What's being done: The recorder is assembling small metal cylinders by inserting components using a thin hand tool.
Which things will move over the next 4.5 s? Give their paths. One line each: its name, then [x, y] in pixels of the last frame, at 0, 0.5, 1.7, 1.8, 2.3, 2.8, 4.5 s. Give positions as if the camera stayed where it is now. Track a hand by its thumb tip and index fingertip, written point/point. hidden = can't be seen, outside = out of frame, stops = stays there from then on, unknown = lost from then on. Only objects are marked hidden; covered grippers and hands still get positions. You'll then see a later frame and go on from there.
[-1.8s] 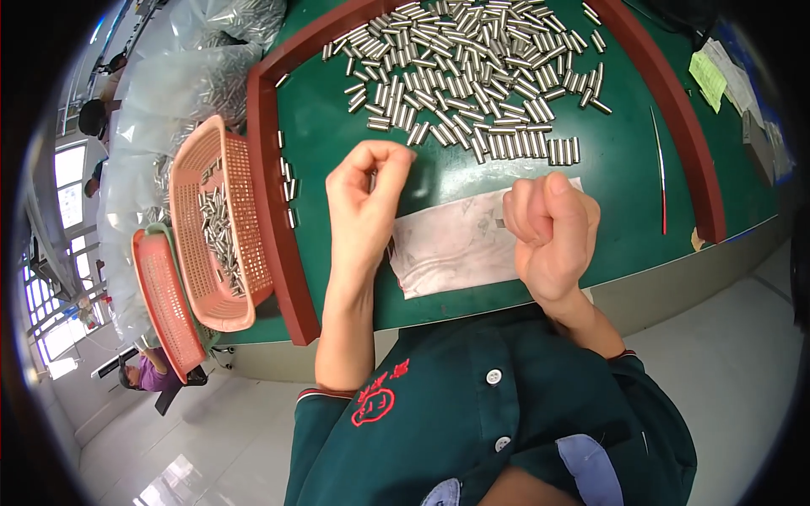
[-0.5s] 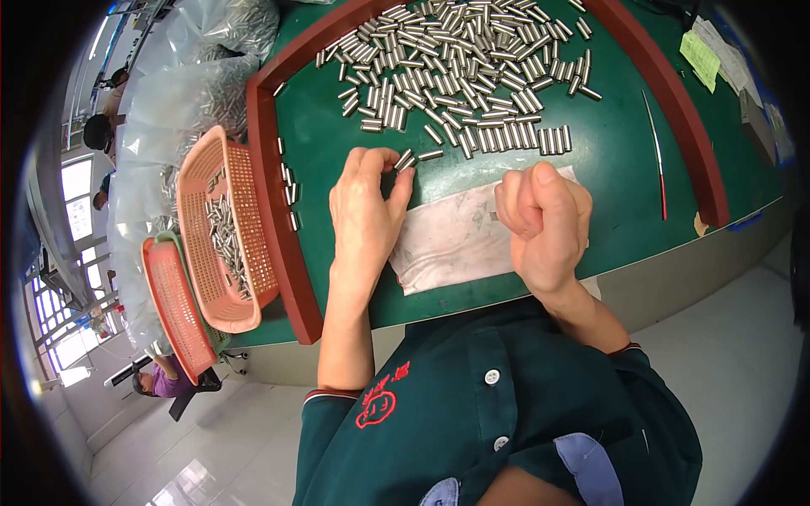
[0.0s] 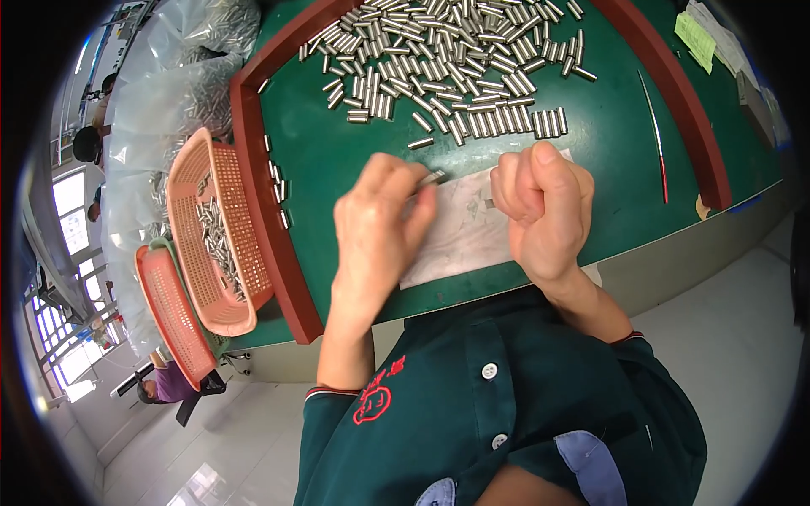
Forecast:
small metal cylinder: [433, 180] [465, 210] [471, 212] [472, 212] [470, 213] [448, 221] hidden
small metal cylinder: [429, 176] [465, 196] [460, 192] [460, 192] [460, 192] [460, 192] [474, 200]
left hand: [423, 187]/[420, 177] [461, 219]/[454, 197] [460, 222]/[457, 217] [461, 223]/[458, 218] [461, 222]/[456, 219] [432, 231]/[428, 224] [462, 211]/[457, 208]
right hand: [542, 148]/[538, 214] [544, 145]/[542, 213] [554, 130]/[549, 201] [554, 130]/[548, 201] [513, 160]/[514, 224] [585, 140]/[573, 207] [553, 118]/[550, 186]

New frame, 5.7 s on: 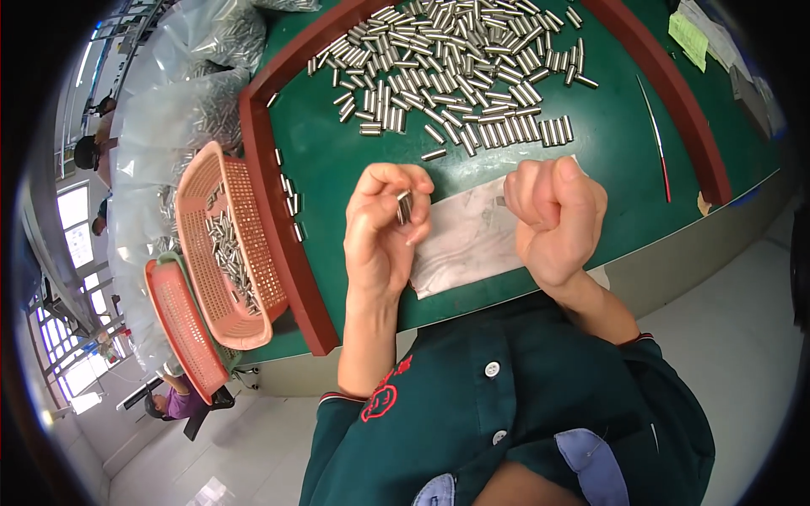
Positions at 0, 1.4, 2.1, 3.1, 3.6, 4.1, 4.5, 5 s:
flat metal hand tool: [501, 201] hidden [476, 185] [526, 192] [527, 193] [503, 196] [500, 196] [494, 192]
small metal cylinder: [434, 154] [479, 208] [482, 210] [432, 161] [472, 190] [484, 211] stops
left hand: [395, 186]/[402, 186] [468, 216]/[462, 212] [470, 228]/[464, 227] [425, 165]/[428, 162] [459, 198]/[449, 193] [473, 220]/[464, 218] stops

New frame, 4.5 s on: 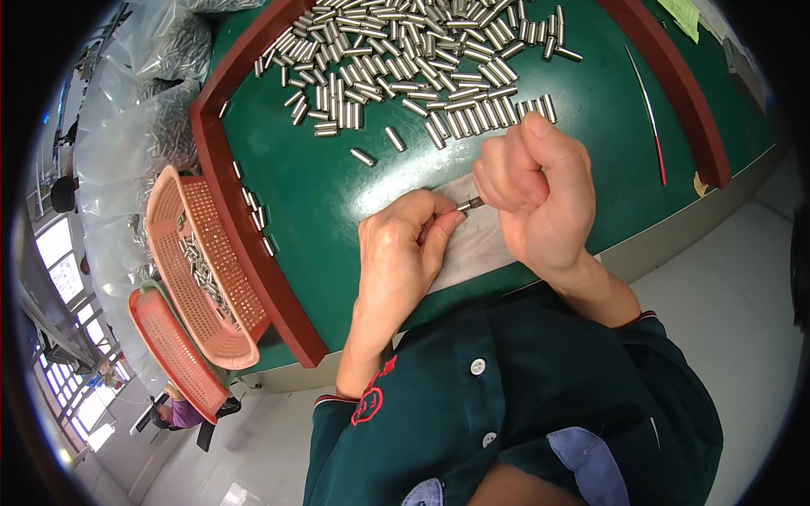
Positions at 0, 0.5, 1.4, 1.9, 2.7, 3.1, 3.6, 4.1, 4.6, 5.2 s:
flat metal hand tool: [476, 202] [469, 198] [456, 191] [451, 194] [466, 211] [470, 206] [470, 209] [462, 209] [448, 201] [468, 206]
small metal cylinder: [362, 157] [362, 157] [362, 157] [362, 157] [336, 182] [401, 199] [455, 211] [454, 212] [456, 213] [439, 214]
small metal cylinder: [395, 138] [395, 138] [395, 138] [395, 138] [395, 138] [394, 194] [426, 149] stops
left hand: [452, 217]/[442, 216] [451, 219]/[442, 221] [454, 228]/[443, 229] [453, 225]/[441, 227] [348, 185]/[326, 195] [395, 209]/[385, 206] [444, 221]/[437, 221] [444, 222]/[437, 222] [448, 227]/[441, 227] [436, 220]/[429, 218]

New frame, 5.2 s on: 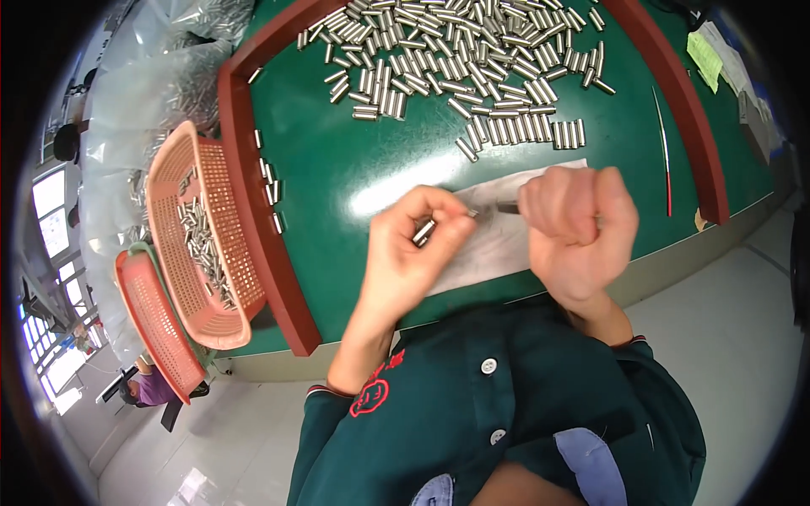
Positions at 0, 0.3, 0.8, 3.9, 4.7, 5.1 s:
flat metal hand tool: [508, 207] [537, 217] [551, 221] [513, 202] stops
small metal cylinder: [466, 149] [466, 149] [473, 175] hidden [497, 217] [497, 216]
left hand: [464, 219]/[457, 216] [433, 182]/[438, 180] [474, 195]/[458, 170] unknown
right hand: [600, 169]/[582, 232] [636, 167]/[614, 232] [639, 167]/[620, 232] [599, 139]/[590, 213] [595, 152]/[584, 226] [590, 153]/[577, 233]

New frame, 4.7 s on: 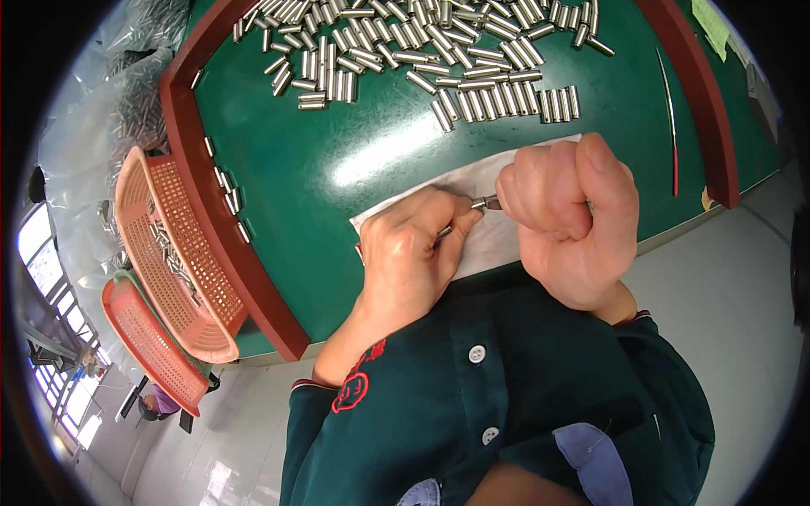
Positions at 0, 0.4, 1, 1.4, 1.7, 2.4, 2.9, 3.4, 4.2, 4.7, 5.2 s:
flat metal hand tool: [492, 201] [487, 199] [499, 224] [492, 220] [484, 222] [491, 224] [495, 225] [496, 219] [487, 214] [481, 211] [508, 214]
small metal cylinder: [477, 204] [478, 202] [457, 202] [375, 195] [341, 233] hidden hidden hidden hidden hidden hidden
small metal cylinder: [442, 115] [442, 115] [442, 115] [442, 115] [442, 115] [442, 115] [442, 136] [456, 199] stops
left hand: [465, 217]/[456, 216] [466, 217]/[457, 216] [447, 216]/[443, 211] [352, 198]/[380, 175] [313, 232]/[350, 211] [262, 234]/[254, 239] [424, 147]/[424, 125] [443, 205]/[433, 205] [444, 206]/[436, 206] [444, 208]/[436, 206] [446, 209]/[436, 213]
right hand: [599, 137]/[582, 226] [592, 140]/[573, 235] [577, 153]/[564, 224] [564, 146]/[560, 218] [574, 150]/[563, 220] [558, 188]/[549, 239] [561, 187]/[550, 242] [597, 166]/[569, 232] unknown

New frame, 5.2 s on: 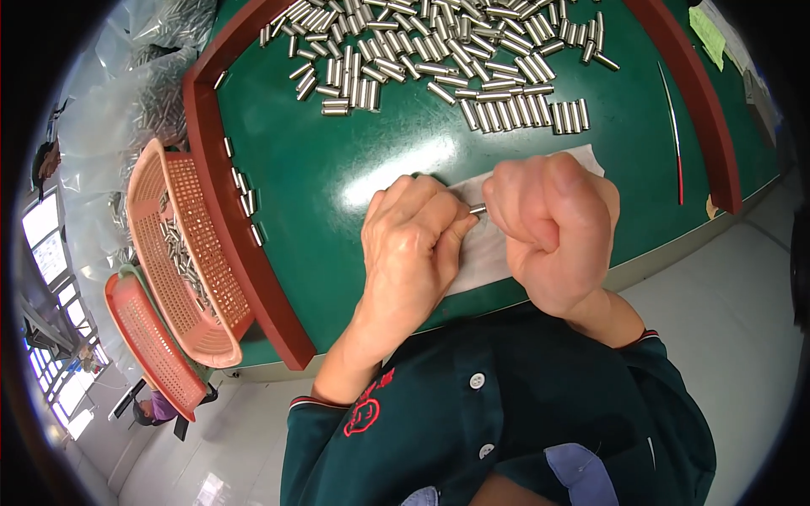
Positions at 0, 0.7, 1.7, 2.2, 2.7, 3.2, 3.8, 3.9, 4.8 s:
flat metal hand tool: [525, 213] [562, 218] [539, 193] hidden hidden hidden hidden hidden [538, 199]
small metal cylinder: [477, 210] [408, 177] [467, 200] [474, 200] [476, 202] [479, 205] [484, 208] [483, 210] hidden
left hand: [462, 219]/[452, 222] [404, 190]/[419, 185] [464, 216]/[456, 208] [463, 217]/[456, 211] [465, 214]/[459, 210] [464, 215]/[459, 214] [465, 216]/[461, 217] [465, 217]/[461, 218] [436, 142]/[436, 152]
right hand: [559, 153]/[552, 236] [668, 149]/[638, 225] [623, 107]/[610, 194] unknown

